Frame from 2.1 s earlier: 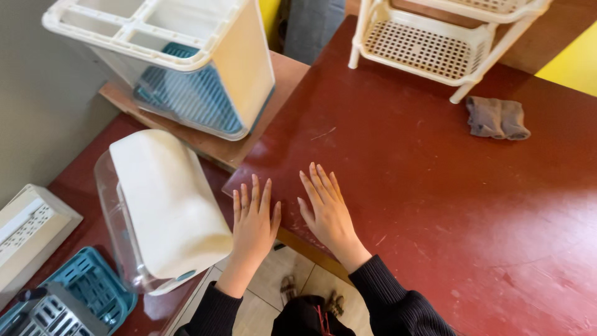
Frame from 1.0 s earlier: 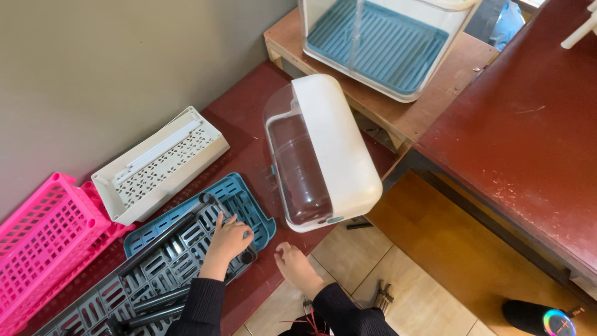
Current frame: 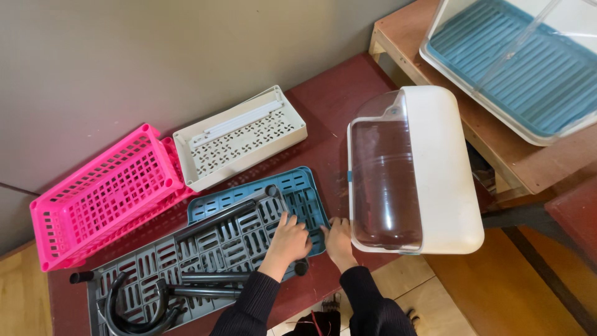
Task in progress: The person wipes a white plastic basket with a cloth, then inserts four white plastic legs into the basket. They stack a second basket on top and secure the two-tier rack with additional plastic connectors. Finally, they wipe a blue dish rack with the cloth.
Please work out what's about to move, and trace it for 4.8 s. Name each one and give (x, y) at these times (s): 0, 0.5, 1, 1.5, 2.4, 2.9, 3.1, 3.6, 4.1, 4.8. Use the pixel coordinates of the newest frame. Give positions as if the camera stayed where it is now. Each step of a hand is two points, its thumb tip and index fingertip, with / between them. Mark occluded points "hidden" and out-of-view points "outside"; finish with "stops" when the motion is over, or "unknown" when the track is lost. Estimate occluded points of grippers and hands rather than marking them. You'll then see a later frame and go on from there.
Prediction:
blue slotted dish rack: (261, 217) (266, 217) (265, 220) (283, 212) (341, 211) (414, 220) (423, 220) (451, 220) outside outside
blue drip tray: hidden hidden hidden hidden (349, 193) (402, 196) (408, 199) (439, 207) (595, 258) outside
gray slotted rack with black tubes: (191, 269) (186, 265) (177, 266) (171, 271) (175, 276) (208, 262) (220, 256) (306, 266) (306, 266) hidden
left hand: (308, 240)/(301, 240) (303, 240)/(294, 240) (294, 238)/(286, 239) (290, 233)/(285, 234) (287, 235)/(281, 232) (291, 228)/(286, 229) (289, 210)/(290, 203) (331, 181)/(332, 171) (446, 196)/(442, 179) outside
right hand: (322, 225)/(331, 221) (321, 236)/(330, 229) (319, 229)/(322, 228) (331, 214)/(334, 228) (406, 206)/(414, 206) (475, 236)/(479, 232) (491, 248)/(492, 244) (561, 288)/(548, 273) outside outside

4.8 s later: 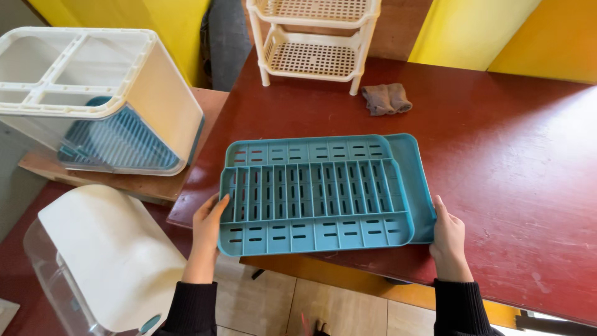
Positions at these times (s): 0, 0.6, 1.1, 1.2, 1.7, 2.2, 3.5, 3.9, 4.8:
blue slotted dish rack: (313, 194) (322, 175) (319, 173) (317, 172) (317, 170) (318, 165) (325, 178) stops
blue drip tray: (343, 191) (387, 174) (408, 167) (419, 167) (466, 166) (471, 137) (491, 147) stops
gray-brown cloth: (386, 99) (386, 99) (386, 99) (386, 99) (386, 99) (386, 99) (386, 99) (397, 107) (306, 138)
left hand: (226, 199)/(229, 191) (243, 172)/(244, 166) (242, 171)/(244, 165) (243, 172)/(243, 165) (241, 172)/(241, 165) (240, 170)/(242, 163) (255, 151)/(247, 149) (280, 115)/(279, 106) (282, 116)/(276, 118)
right hand: (439, 198)/(426, 206) (472, 178)/(477, 175) (427, 215)/(427, 193) (439, 211)/(441, 199) (435, 212)/(444, 199) (448, 204)/(457, 190) (411, 128)/(417, 116) (388, 125)/(400, 114) (305, 147)/(309, 133)

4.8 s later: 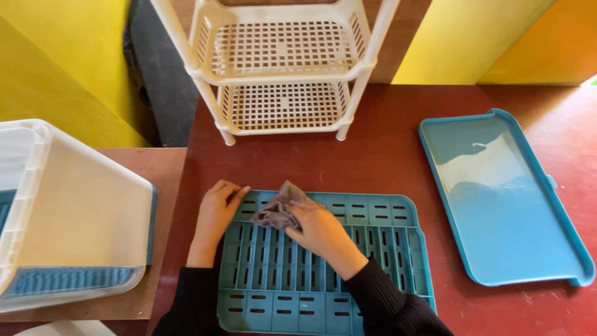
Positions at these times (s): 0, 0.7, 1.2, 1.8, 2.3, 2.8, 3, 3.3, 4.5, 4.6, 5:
blue slotted dish rack: (325, 261) (334, 248) (334, 248) (339, 245) stops
gray-brown cloth: (282, 208) (293, 198) (296, 194) (338, 187) (347, 184) (273, 226) (277, 253) (276, 226) (276, 271) (283, 231) (292, 239)
left hand: (247, 189)/(239, 191) (253, 187)/(247, 188) (251, 187)/(246, 188) (248, 191)/(242, 191) (250, 193)/(245, 192) (250, 192)/(245, 192) (253, 191)/(248, 191) (252, 192)/(247, 192) (249, 194)/(244, 194) (250, 195)/(244, 196) (252, 197)/(254, 185)
right hand: (286, 227)/(286, 206) (296, 216)/(295, 202) (305, 218)/(303, 202) (336, 206)/(339, 203) (343, 205)/(352, 182) (281, 258)/(276, 223) (287, 288)/(281, 263) (285, 246)/(279, 223) (295, 296)/(288, 273) (296, 262)/(292, 235) (294, 261)/(293, 242)

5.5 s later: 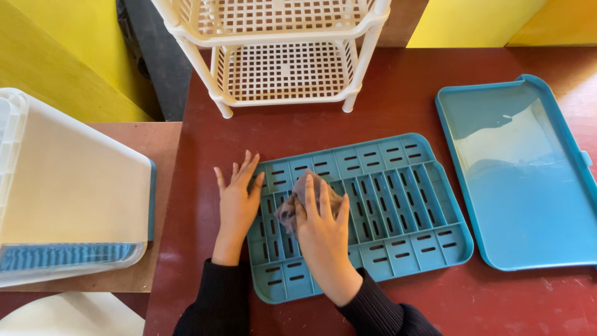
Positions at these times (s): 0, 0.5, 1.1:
gray-brown cloth: (306, 203) (320, 253) (331, 218)
right hand: (303, 220)/(302, 196) (329, 267)/(322, 255) (329, 240)/(323, 217)

